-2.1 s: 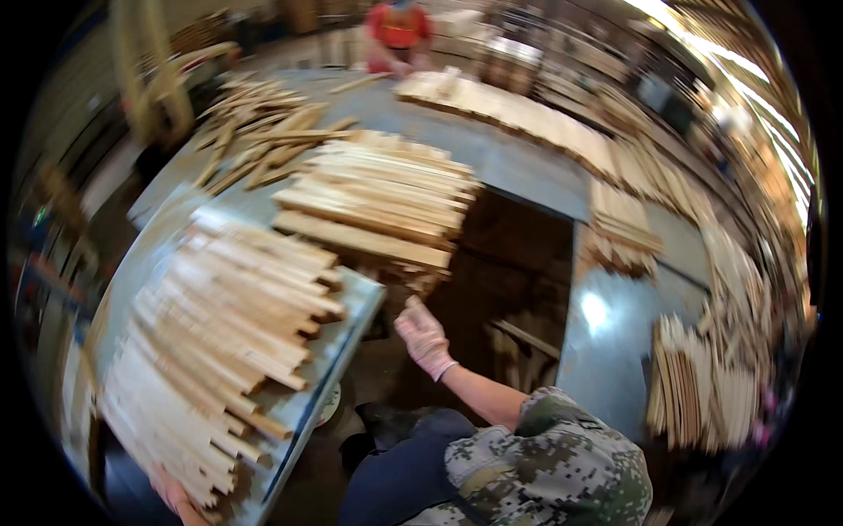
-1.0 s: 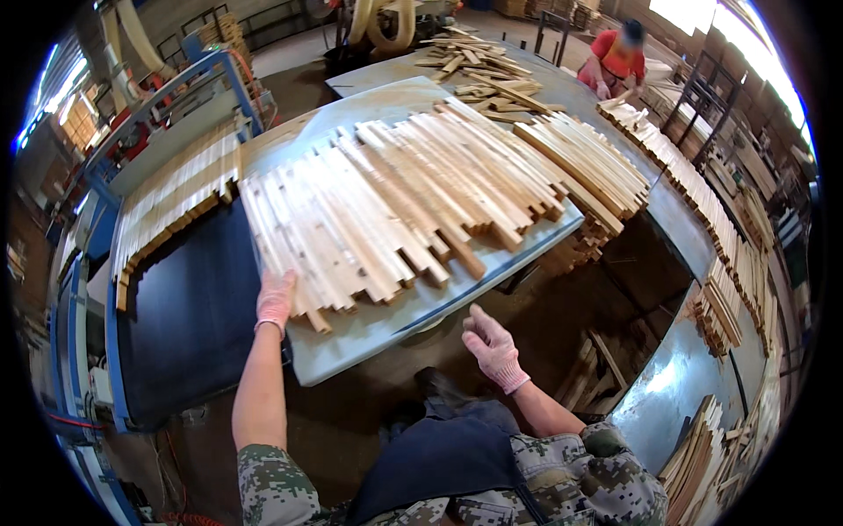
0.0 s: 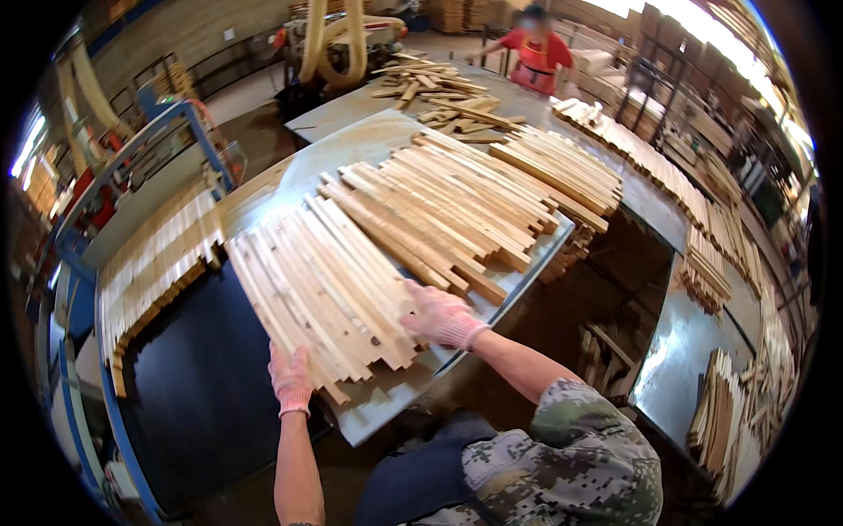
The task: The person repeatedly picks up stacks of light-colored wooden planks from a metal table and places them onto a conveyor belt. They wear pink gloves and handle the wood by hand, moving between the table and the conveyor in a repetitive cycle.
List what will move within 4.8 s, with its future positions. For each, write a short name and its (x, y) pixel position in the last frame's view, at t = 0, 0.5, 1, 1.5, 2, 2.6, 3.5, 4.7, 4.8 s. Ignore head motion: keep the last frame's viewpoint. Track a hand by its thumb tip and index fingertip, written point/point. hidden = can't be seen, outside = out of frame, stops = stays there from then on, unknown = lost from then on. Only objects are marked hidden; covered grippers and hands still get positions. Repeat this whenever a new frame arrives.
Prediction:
batch of light wooden planks: (323, 296) (323, 305) (343, 289) (345, 291) (347, 293) (345, 291) (344, 292) (367, 281) (358, 284)
left hand: (306, 348)/(277, 339) (309, 365)/(303, 348) (318, 346)/(287, 336) (318, 346)/(287, 337) (319, 346)/(287, 336) (319, 346)/(288, 337) (319, 349)/(284, 338) (327, 331)/(282, 319) (320, 333)/(275, 318)
right hand: (408, 317)/(417, 285) (369, 286)/(380, 254) (379, 286)/(386, 249) (381, 287)/(386, 249) (381, 288)/(386, 249) (380, 287)/(386, 249) (379, 287)/(386, 249) (372, 258)/(390, 226) (368, 262)/(386, 229)

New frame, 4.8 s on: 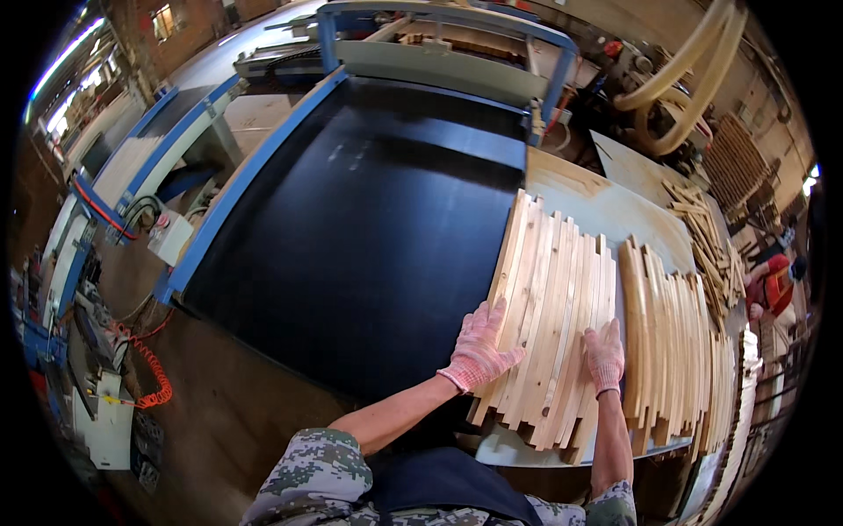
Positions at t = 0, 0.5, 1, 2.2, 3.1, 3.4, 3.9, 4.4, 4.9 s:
batch of light wooden planks: (547, 320) (337, 252) (283, 220) hidden hidden hidden hidden hidden hidden
left hand: (519, 350)/(496, 297) (289, 264)/(275, 240) (252, 214)/(243, 202) (460, 475)/(453, 469) outside outside outside outside outside
right hand: (591, 329)/(619, 318) (360, 268)/(389, 252) (285, 279)/(290, 272) outside unknown

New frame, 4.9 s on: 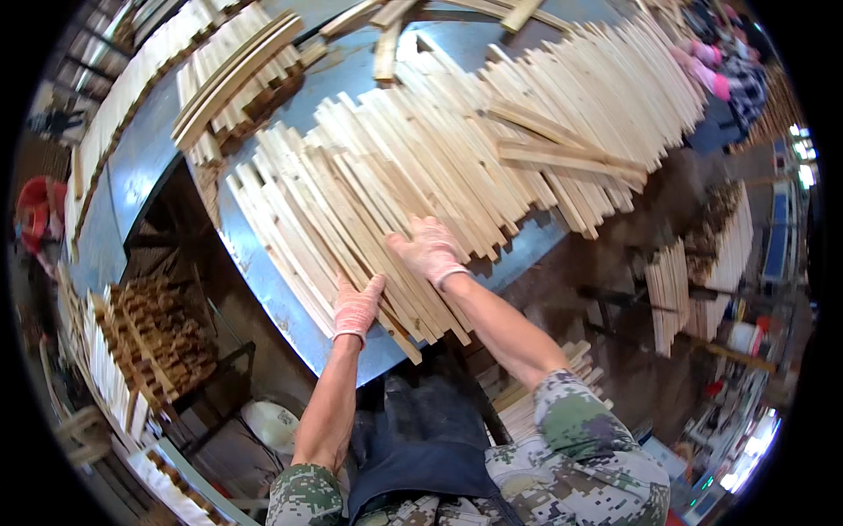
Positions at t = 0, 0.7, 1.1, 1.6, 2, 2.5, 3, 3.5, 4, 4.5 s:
bundle of tan wooden planks: (382, 250) (447, 431) (566, 513) (566, 451) (564, 428) (556, 422) (556, 422) hidden hidden hidden
wide batch of pale wooden planks: (356, 197) (356, 197) (356, 197) (356, 197) (356, 197) (356, 197) (356, 197) (356, 197) (344, 224) (344, 267)
left hand: (382, 281)/(347, 270) (390, 429)/(372, 384) (502, 505)/(525, 481) (534, 454)/(540, 423) (527, 433)/(527, 405) (462, 457)/(455, 448) (313, 381)/(308, 374) (283, 288)/(266, 276) (253, 266)/(239, 255) (273, 293)/(254, 284)
right hand: (393, 238)/(418, 214) (442, 422)/(475, 406) (541, 494)/(537, 487) (549, 446)/(544, 447) (539, 440)/(551, 436) (488, 462)/(488, 456) (438, 375)/(448, 355) (497, 232)/(523, 224) (465, 243)/(472, 225) (448, 266)/(456, 237)

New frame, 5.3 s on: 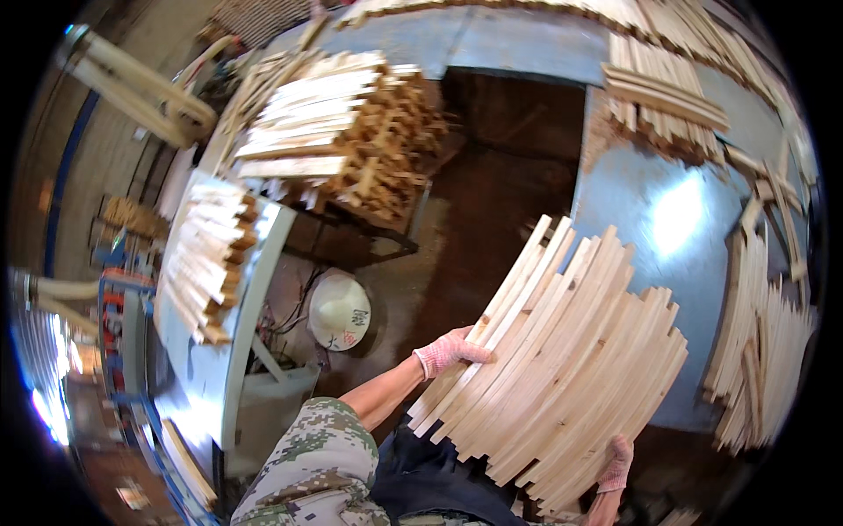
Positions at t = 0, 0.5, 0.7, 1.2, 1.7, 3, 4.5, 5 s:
wide batch of pale wooden planks: (553, 362) (376, 321) (220, 376) (203, 436) (190, 417) (195, 418) (140, 380) (140, 380)
left hand: (493, 358)/(498, 335) (319, 386)/(320, 340) (226, 440)/(219, 406) (204, 467)/(214, 460) (183, 439)/(192, 449) (193, 508)/(187, 516) (310, 477)/(314, 477) (307, 459)/(317, 461)
right hand: (618, 438)/(617, 419) (600, 363)/(594, 319) (374, 367)/(381, 327) (213, 399)/(222, 386) (185, 386)/(189, 372) (184, 383)/(186, 373) (381, 493)/(393, 495) (422, 483)/(422, 489)

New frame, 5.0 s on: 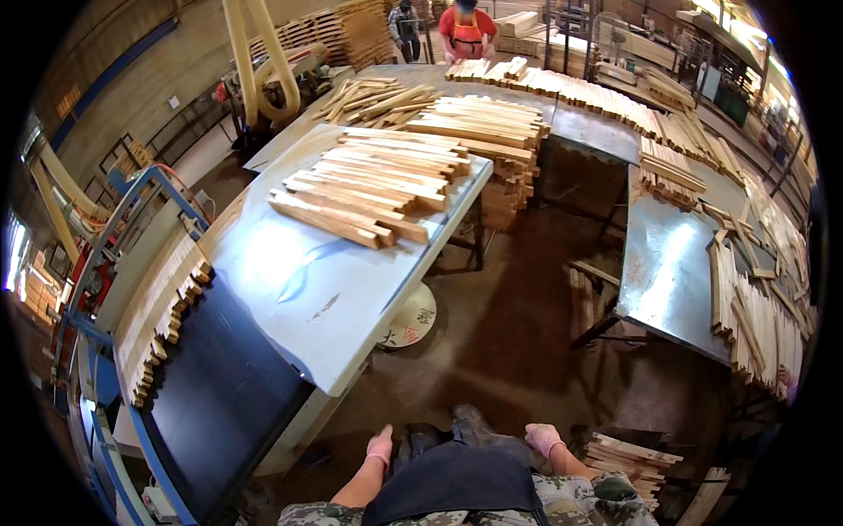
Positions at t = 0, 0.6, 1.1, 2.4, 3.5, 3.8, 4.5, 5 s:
small bunch of wooden planks: (747, 329) (747, 329) (747, 329) (747, 329) (676, 326) (666, 313) (658, 350) (645, 482)
left hand: (389, 427)/(388, 437) (431, 389)/(417, 399) (493, 281)/(489, 291) (512, 267)/(506, 270) (531, 308)/(515, 312) (629, 288)/(623, 291) (638, 358)/(639, 347) (642, 367)/(640, 365)
right hand: (526, 432)/(527, 439) (541, 439)/(543, 441) (580, 330)/(581, 333) (649, 350)/(650, 358) (692, 307)/(693, 303) (688, 284)/(685, 290) (680, 321)/(677, 333) (674, 466)/(659, 476)

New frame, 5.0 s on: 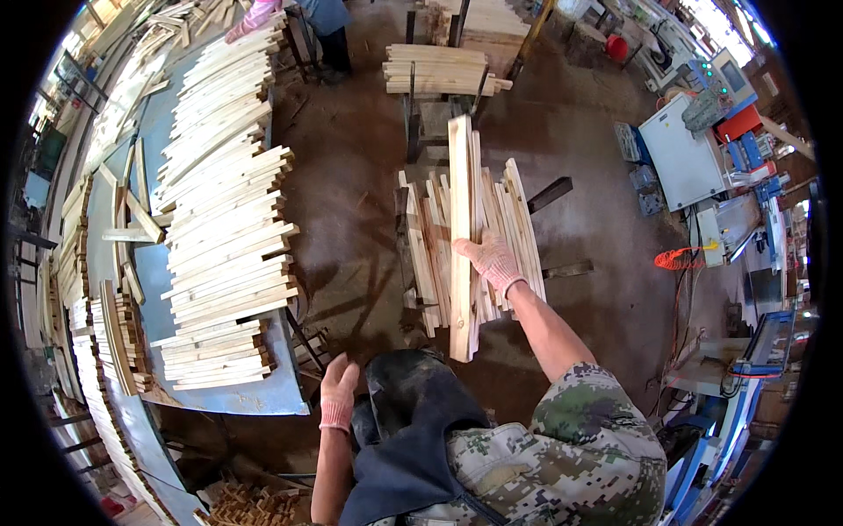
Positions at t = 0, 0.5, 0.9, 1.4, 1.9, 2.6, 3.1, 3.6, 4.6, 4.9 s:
small bunch of wooden planks: (464, 237) (459, 216) (456, 217) (449, 222) (447, 223) (448, 225) (424, 224) (439, 226) hidden hidden
left hand: (354, 369)/(347, 357) (362, 436)/(365, 439) (364, 397)/(366, 398) (379, 407)/(383, 409) (376, 407)/(379, 407) (383, 412)/(386, 414) (376, 403)/(380, 404) (379, 404)/(384, 405) (308, 409)/(316, 408) (264, 411)/(263, 415)
right hand: (455, 244)/(469, 251) (460, 242)/(477, 220) (460, 246)/(478, 216) (469, 250)/(479, 221) (450, 255)/(467, 225) (467, 247)/(479, 216) (424, 254)/(445, 226) (454, 251)/(467, 224) (406, 334)/(418, 345) (305, 217)/(316, 209)

